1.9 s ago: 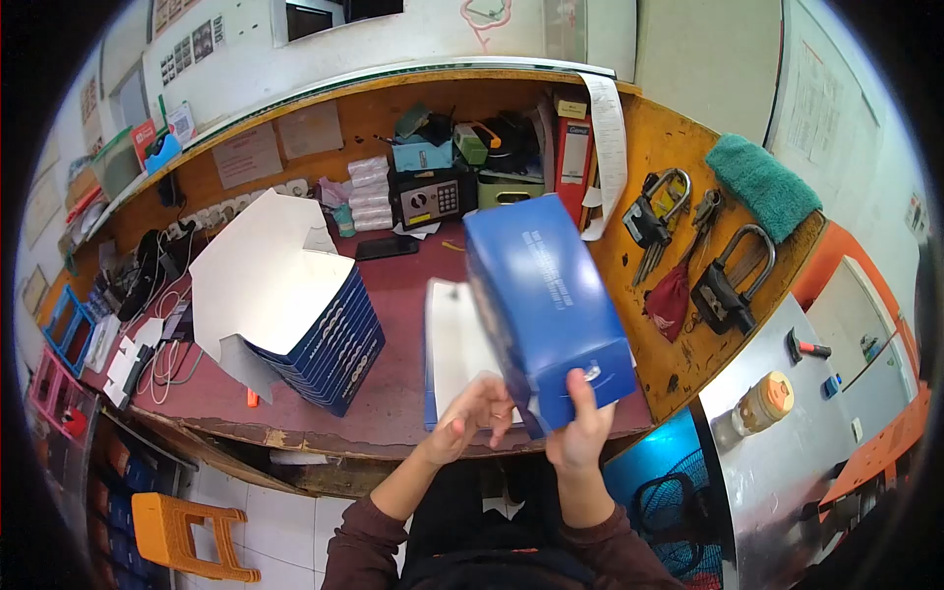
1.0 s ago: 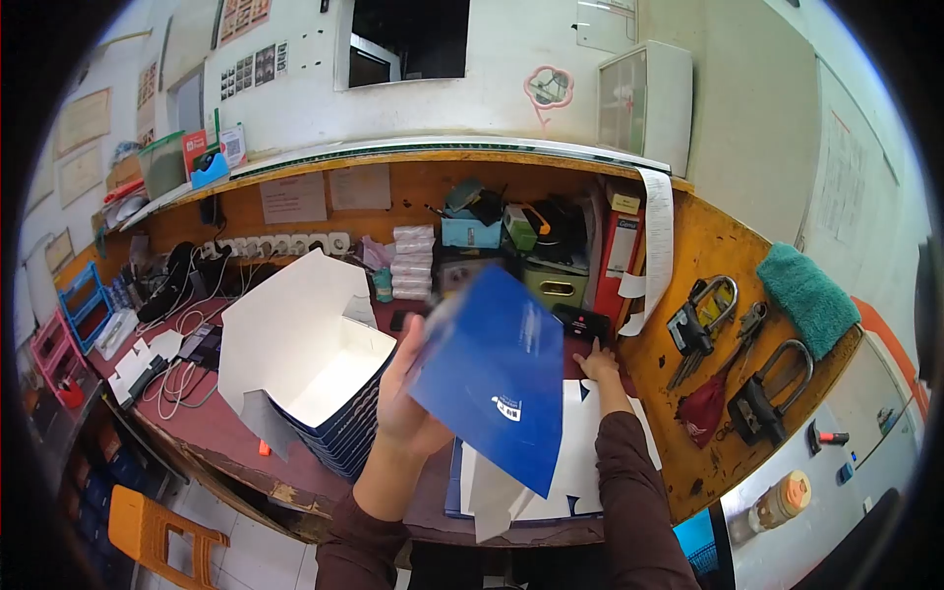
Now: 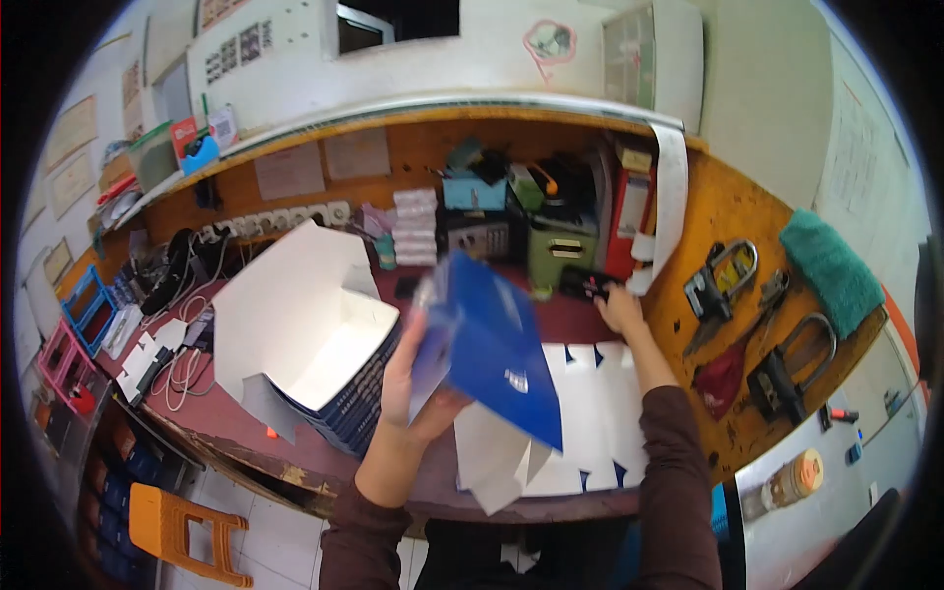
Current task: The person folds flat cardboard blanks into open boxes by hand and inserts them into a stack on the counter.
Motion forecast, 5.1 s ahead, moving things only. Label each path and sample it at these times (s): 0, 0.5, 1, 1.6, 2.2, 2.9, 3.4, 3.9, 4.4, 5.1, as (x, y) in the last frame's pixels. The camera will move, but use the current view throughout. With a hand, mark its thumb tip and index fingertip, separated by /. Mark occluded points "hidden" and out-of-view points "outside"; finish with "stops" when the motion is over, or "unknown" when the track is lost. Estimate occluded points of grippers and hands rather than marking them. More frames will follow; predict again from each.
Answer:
blue cardboard food box: (487, 354) (547, 393) (553, 429) (507, 251) (456, 271) (450, 266) (558, 342) (565, 395) (594, 414) (530, 407)
left hand: (418, 312)/(467, 307) (550, 409)/(561, 402) (570, 527)/(547, 462) (496, 282)/(493, 255) (423, 291)/(427, 269) (417, 285)/(433, 268) (567, 403)/(583, 391) (541, 463)/(535, 443) (476, 441)/(518, 445) (483, 455)/(460, 423)
right hand: (597, 299)/(607, 289) (669, 427)/(611, 411) (584, 481)/(600, 464) (594, 331)/(615, 305) (582, 321)/(610, 298) (581, 312)/(599, 291) (676, 413)/(613, 384) (614, 454)/(625, 447) (606, 456)/(623, 435) (471, 486)/(484, 466)

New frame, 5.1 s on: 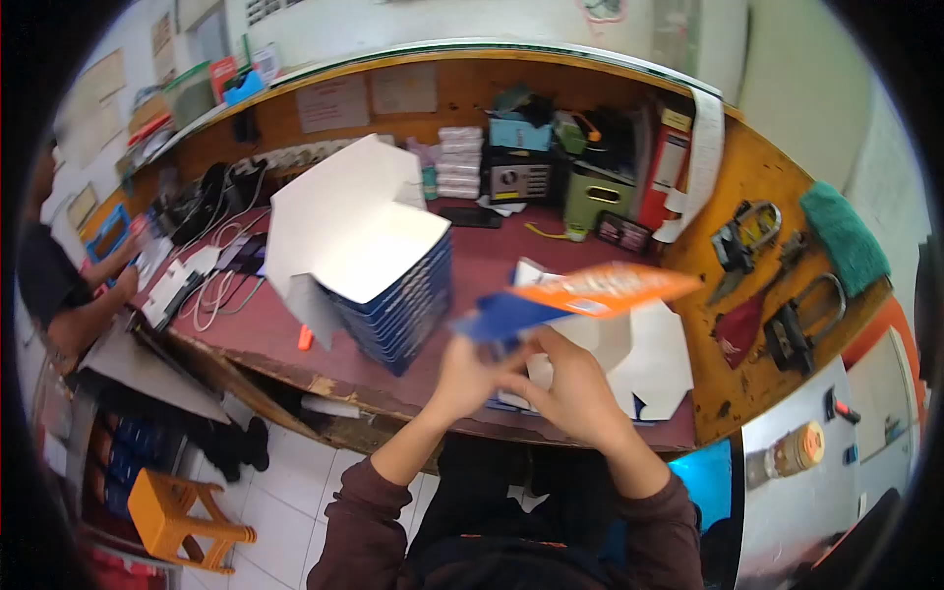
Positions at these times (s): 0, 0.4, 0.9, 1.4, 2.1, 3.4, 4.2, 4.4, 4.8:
blue cardboard food box: (568, 313) (354, 210) (339, 228) (343, 221) (363, 229) (381, 224) stops
blue cardboard food box: (642, 369) (642, 369) (642, 369) (642, 369) (642, 369) (642, 369) (642, 369) (585, 299) (622, 270)
left hand: (522, 353)/(502, 321) (349, 321)/(346, 298) (345, 306)/(349, 299) (359, 306)/(365, 299) (352, 301)/(334, 277) (574, 417)/(576, 371) unknown
right hand: (511, 374)/(526, 356) (363, 288)/(385, 267) (360, 285)/(376, 272) (351, 281)/(364, 269) (360, 195)/(386, 202) (612, 264)/(639, 246) (618, 256)/(642, 246) (621, 252)/(640, 243) (634, 265)/(633, 261)

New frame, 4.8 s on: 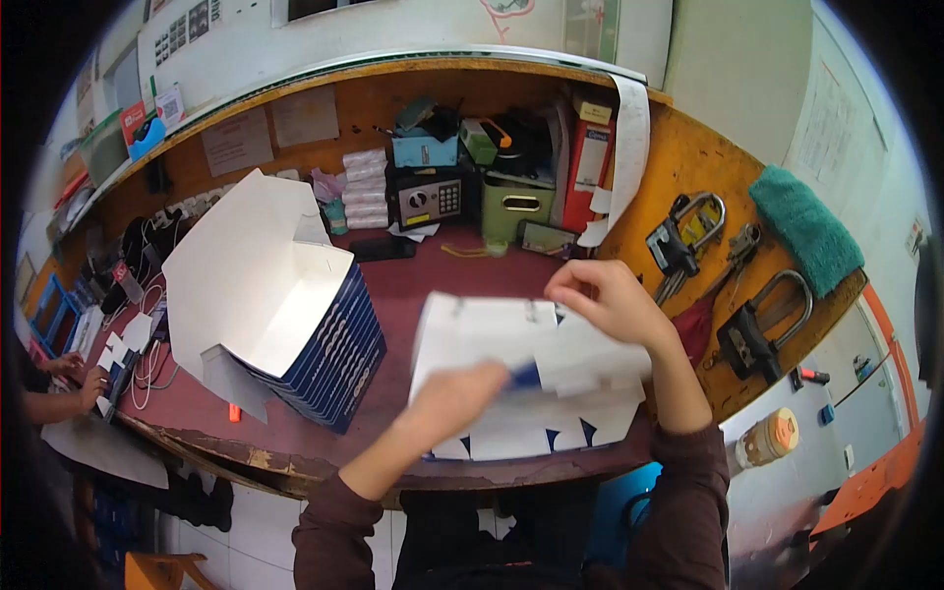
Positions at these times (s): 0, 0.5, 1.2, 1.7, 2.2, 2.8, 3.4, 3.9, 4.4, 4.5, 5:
blue cardboard food box: (531, 354) (484, 325) (494, 391) (560, 388) (508, 455) (567, 383) (516, 363) (536, 371) (527, 408) (540, 400) (397, 276)
left hand: (497, 384)/(493, 380) (485, 399)/(482, 370) (403, 442)/(489, 402) (519, 464)/(517, 439) (417, 422)/(439, 404) (493, 501)/(524, 453) (496, 443)/(491, 421) (394, 427)/(435, 432) (469, 479)/(444, 472) (451, 444)/(409, 407) (332, 392)/(349, 377)
right hand: (558, 302)/(556, 295) (559, 439)/(539, 434) (610, 477)/(619, 451) (534, 493)/(563, 453) (618, 495)/(597, 463) (581, 458)/(595, 439) (593, 430)/(603, 422) (536, 434)/(553, 412) (518, 447)/(520, 396) (531, 448)/(517, 393) (388, 455)/(386, 422)

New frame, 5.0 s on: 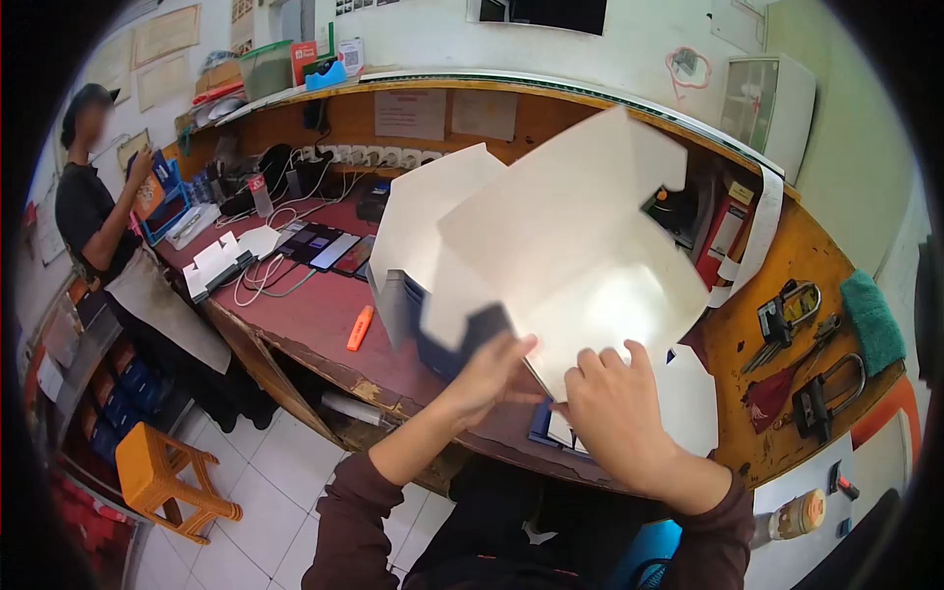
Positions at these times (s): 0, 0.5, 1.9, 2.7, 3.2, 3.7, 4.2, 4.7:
blue cardboard food box: (583, 273) (438, 212) (448, 239) stops
blue cardboard food box: (681, 401) (681, 401) (681, 401) (681, 401) (675, 353) (692, 386) (707, 397) (662, 472)
left hand: (535, 335)/(537, 333) (445, 314)/(450, 307) (460, 328)/(436, 285) (609, 461)/(624, 414) (642, 351)/(635, 353) (649, 434)/(657, 403) (632, 395)/(659, 375) (584, 414)/(609, 416)
right hand: (563, 398)/(574, 370) (458, 288)/(466, 266) (486, 210)/(508, 217) (695, 374)/(667, 360) (608, 450)/(616, 436) (722, 459)/(731, 454) (697, 462)/(718, 445) (595, 489)/(622, 465)

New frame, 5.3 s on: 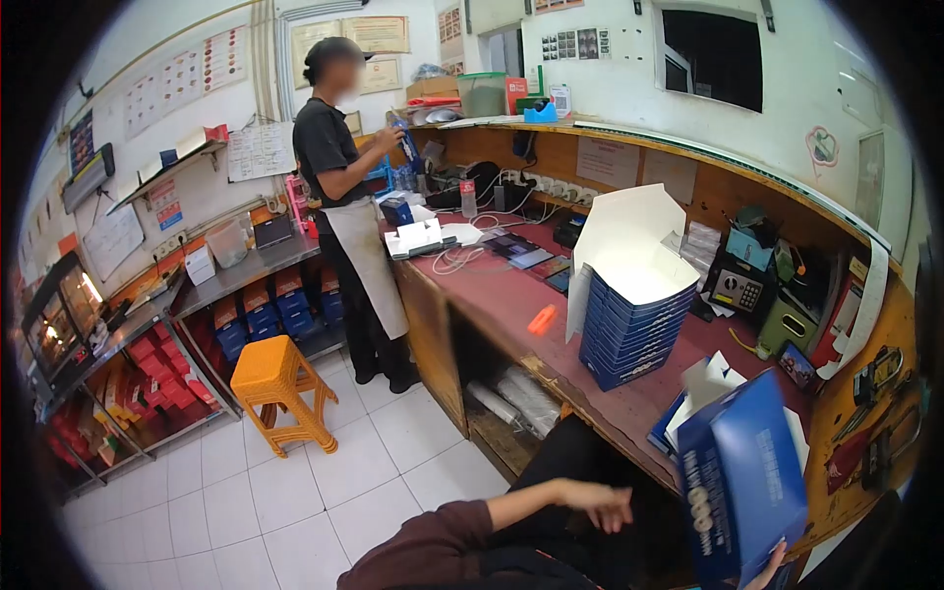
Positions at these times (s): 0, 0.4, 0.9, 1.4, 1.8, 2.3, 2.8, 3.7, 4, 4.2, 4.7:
blue cardboard food box: (740, 479) (784, 464) (808, 461) (782, 433) (778, 422) (758, 417) (753, 360) (756, 363) (785, 390) (786, 387) (765, 354)
left hand: (630, 493)/(624, 523) (571, 483)/(566, 483) (532, 461)/(527, 450) (461, 462)/(459, 456) (537, 444)/(534, 427) (679, 429)/(700, 446) (594, 449)/(592, 416) (681, 385)/(709, 403) (706, 410)/(727, 411) (739, 429)/(740, 399) (714, 413)/(717, 401)
right hand: (769, 544)/(784, 528) (760, 555)/(779, 546) (794, 554)/(797, 528) (790, 529)/(788, 510) (756, 491)/(777, 481) (733, 472)/(755, 466) (763, 453)/(774, 432) (741, 432)/(760, 418) (771, 437)/(778, 426) (756, 427)/(775, 415) (810, 441)/(790, 412)

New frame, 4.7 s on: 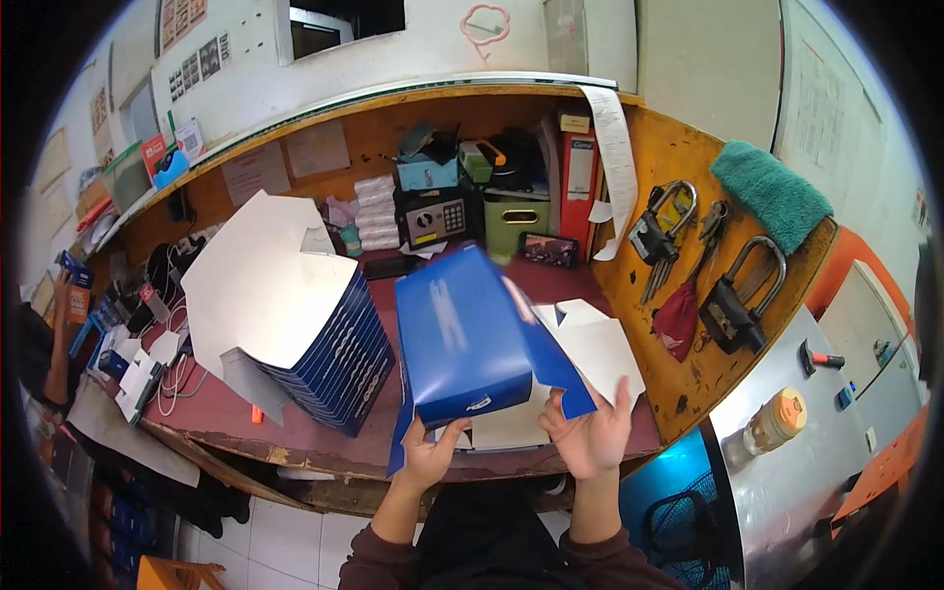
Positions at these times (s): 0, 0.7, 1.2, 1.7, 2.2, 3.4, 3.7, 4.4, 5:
blue cardboard food box: (472, 339) (507, 377) (514, 423) (300, 294) (235, 294) (238, 299) (235, 290) (255, 296) (260, 280)
left hand: (464, 422)/(457, 407) (430, 426)/(453, 404) (493, 487)/(472, 486) (297, 411)/(299, 366) (268, 375)/(267, 368) (271, 386)/(267, 380) (274, 391)/(270, 380) (277, 382)/(277, 378) (256, 373)/(259, 358)
right hand: (616, 378)/(564, 361) (541, 430)/(561, 410) (501, 430)/(505, 403) (338, 423)/(341, 396) (271, 346)/(279, 325) (270, 364)/(284, 340) (264, 366)/(279, 349) (289, 368)/(305, 355) (259, 345)/(262, 335)

